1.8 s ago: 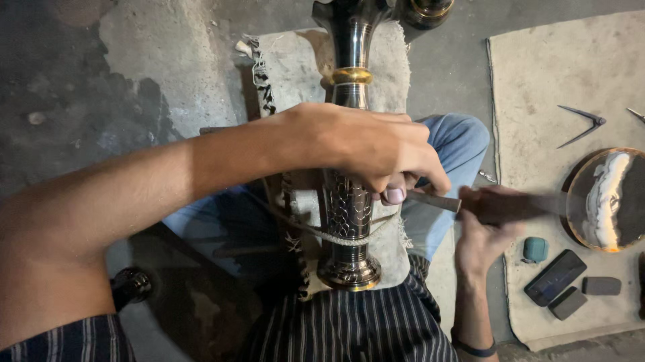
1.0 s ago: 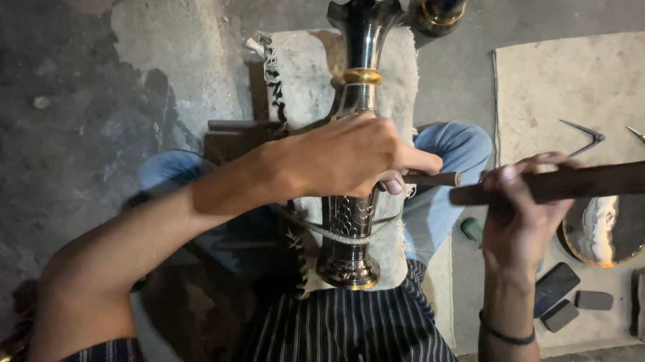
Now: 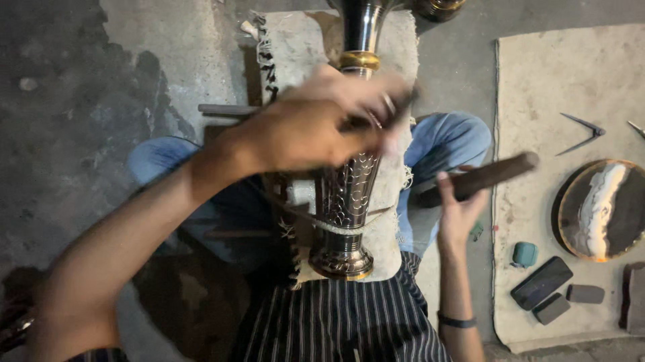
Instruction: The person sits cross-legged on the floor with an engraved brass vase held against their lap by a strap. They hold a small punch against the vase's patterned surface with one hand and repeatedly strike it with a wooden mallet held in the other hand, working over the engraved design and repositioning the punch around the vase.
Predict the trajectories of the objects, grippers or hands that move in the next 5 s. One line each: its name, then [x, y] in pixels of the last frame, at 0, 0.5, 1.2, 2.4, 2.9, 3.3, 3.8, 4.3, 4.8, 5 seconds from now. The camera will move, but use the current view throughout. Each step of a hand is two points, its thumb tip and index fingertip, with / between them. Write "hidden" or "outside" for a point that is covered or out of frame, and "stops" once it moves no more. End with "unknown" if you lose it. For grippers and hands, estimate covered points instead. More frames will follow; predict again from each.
small metal punch: [393, 109] [432, 174] [424, 162] [373, 134] [392, 134] [416, 151] [371, 108] [363, 121] [387, 127] [407, 137]
wooden mallet stick: [478, 180] [512, 181] [488, 175] [570, 38] [549, 87] [549, 139] [468, 180] [499, 79] [539, 57] [499, 97]
left hand: [405, 140]/[430, 102] [396, 172]/[441, 170] [383, 144]/[439, 141] [362, 146]/[371, 121] [379, 144]/[395, 131] [384, 142]/[423, 133] [374, 127]/[391, 100] [365, 137]/[371, 119] [380, 139]/[391, 127] [395, 140]/[406, 132]
right hand: [440, 154]/[468, 139] [467, 177]/[494, 164] [480, 182]/[517, 157] [482, 75]/[485, 61] [494, 136]/[498, 99] [476, 178]/[493, 134] [432, 162]/[451, 154] [483, 103]/[518, 89] [467, 106]/[481, 33] [474, 125]/[508, 48]

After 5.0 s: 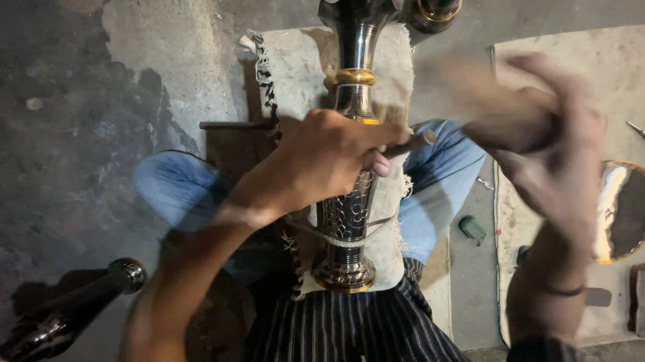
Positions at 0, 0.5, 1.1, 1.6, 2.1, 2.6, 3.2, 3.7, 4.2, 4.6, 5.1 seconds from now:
small metal punch: [405, 147] [430, 177] [427, 186] [423, 162] [381, 145] [354, 129] [318, 107] [338, 126] [351, 135] [381, 131] [408, 137]
wooden mallet stick: [494, 109] [529, 193] [484, 201] [574, 154] [436, 106] [436, 108] [469, 152] [433, 29] [336, 104] [452, 78] [535, 142]
left hand: [394, 150]/[404, 142] [386, 157]/[459, 158] [377, 157]/[450, 168] [381, 143]/[436, 143] [376, 147]/[387, 141] [383, 151]/[376, 142] [345, 132]/[342, 120] [356, 139]/[349, 131] [358, 142]/[360, 135] [370, 135]/[386, 118] [388, 145]/[412, 125]
right hand: [471, 135]/[501, 61] [461, 193]/[480, 185] [469, 191]/[496, 187] [508, 154]/[540, 156] [472, 125]/[472, 99] [452, 88]/[461, 41] [426, 148]/[440, 147] [464, 83]/[495, 24] [419, 101]/[355, 48] [537, 124]/[501, 60] [485, 166]/[505, 128]

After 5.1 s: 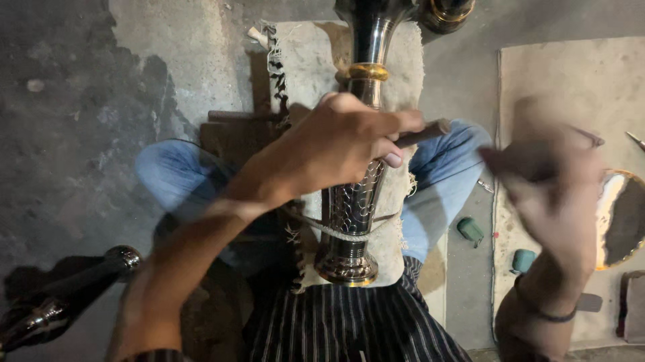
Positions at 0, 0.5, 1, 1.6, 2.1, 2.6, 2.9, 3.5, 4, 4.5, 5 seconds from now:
small metal punch: [415, 136] [433, 163] [434, 170] [415, 137] [361, 121] [359, 112] [405, 128] [392, 137] [376, 120] [347, 131] [338, 133]
wooden mallet stick: [539, 146] [551, 173] [576, 185] [489, 119] [406, 59] [498, 67] [506, 110] [475, 125] [445, 51] [361, 86] [300, 99]
left hand: [394, 142]/[420, 124] [413, 164]/[475, 152] [396, 149]/[465, 147] [381, 135]/[412, 124] [365, 131]/[368, 121] [368, 133]/[370, 131] [394, 129]/[418, 106] [380, 129]/[417, 133] [362, 121]/[383, 109] [351, 130]/[350, 129] [355, 139]/[349, 144]
right hand: [488, 168]/[511, 131] [483, 184]/[544, 170] [494, 185]/[585, 148] [513, 168]/[522, 98] [481, 88]/[444, 25] [453, 132]/[486, 108] [458, 151]/[476, 126] [525, 141]/[537, 80] [471, 92]/outside [458, 59]/[380, 3] [389, 50]/outside

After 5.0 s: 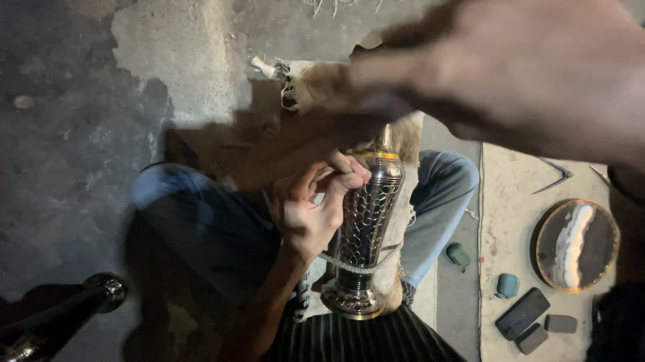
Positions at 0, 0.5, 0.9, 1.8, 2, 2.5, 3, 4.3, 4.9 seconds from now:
small metal punch: [344, 164] [330, 158] [331, 159] [372, 157] [369, 154] [360, 143] [415, 162] [370, 160] [363, 162]
wooden mallet stick: [317, 136] [323, 36] [313, 102] [401, 117] [390, 115] [471, 120] [480, 168] [408, 126] [405, 122]
left hand: [359, 171]/[354, 175] [353, 169]/[344, 166] [355, 170]/[345, 166] [365, 160]/[379, 154] [362, 163]/[372, 148] [372, 160]/[371, 158] [390, 179]/[410, 166] [361, 166]/[377, 149] [370, 171]/[372, 161]
right hand: [402, 96]/[321, 29] [429, 93]/[411, 31] [397, 87]/[355, 20] [455, 122]/[428, 72] [467, 110]/[430, 62] [450, 146]/[476, 114] [448, 168]/[452, 176] [449, 152]/[434, 84] [474, 144]/[451, 67]

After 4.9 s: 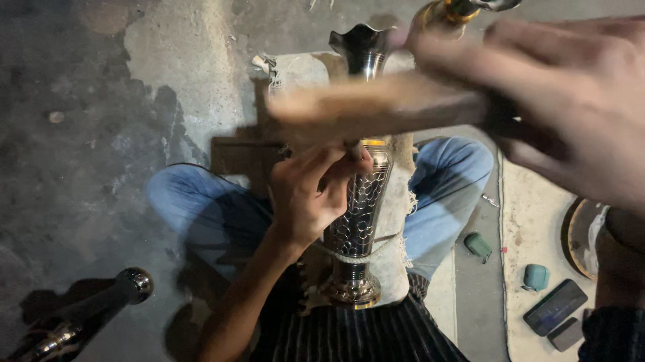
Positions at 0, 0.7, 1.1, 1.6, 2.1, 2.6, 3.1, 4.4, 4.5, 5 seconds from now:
small metal punch: [355, 152] [382, 148] [418, 158] [438, 189] [442, 204] [438, 159] [147, 166] [190, 167] [170, 163] [298, 153]
wooden mallet stick: [393, 108] [587, 75] [503, 130] [520, 194] [562, 232] [563, 202] [491, 178] [496, 179] [495, 176] [483, 171]
left hand: [363, 160]/[364, 150] [372, 159]/[387, 145] [390, 153]/[425, 147] [402, 165]/[470, 174] [402, 196]/[454, 198] [399, 156]/[454, 151] [158, 137]/[137, 144] [200, 140]/[188, 136] [183, 136]/[166, 134] [322, 167]/[315, 162]
right hand: [471, 125]/[433, 44] [509, 137]/[522, 70] [486, 164]/[507, 82] [477, 198]/[529, 172] [483, 208]/[516, 209] [493, 198]/[532, 189] [461, 175]/[472, 175] [469, 164]/[488, 165] [467, 163]/[489, 160] [461, 168]/[482, 169]

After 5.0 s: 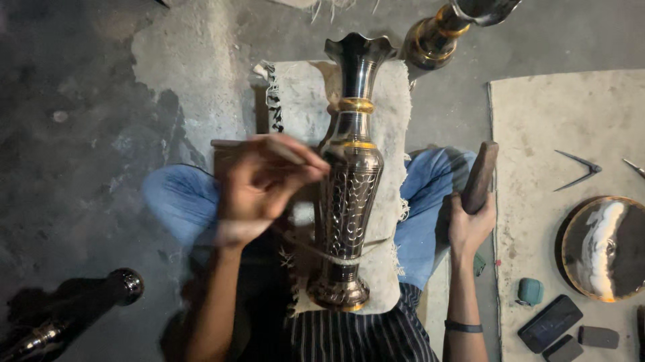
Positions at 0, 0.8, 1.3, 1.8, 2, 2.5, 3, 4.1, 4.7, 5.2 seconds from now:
small metal punch: [292, 155] [351, 162] [368, 175] [427, 197] [430, 207] [428, 209] [429, 215] [339, 109] [317, 164] [314, 167]
wooden mallet stick: [477, 183] [474, 88] [452, 140] [550, 220] [539, 224] [505, 222] [547, 244] [381, 315] [440, 122] [262, 141]
left hand: [316, 170]/[309, 164] [349, 172]/[358, 152] [380, 175]/[384, 164] [385, 173]/[438, 177] [404, 192]/[452, 190] [398, 194]/[457, 197] [394, 195]/[451, 209] [349, 143]/[348, 127] [343, 171]/[330, 168] [345, 168]/[328, 169]
right hand: [455, 179]/[476, 181] [468, 121]/[500, 72] [489, 149]/[470, 86] [504, 204]/[555, 194] [475, 218]/[519, 197] [472, 211]/[501, 205] [477, 218]/[509, 210] [394, 321]/[388, 287] [418, 161]/[440, 112] [314, 94]/[251, 86]

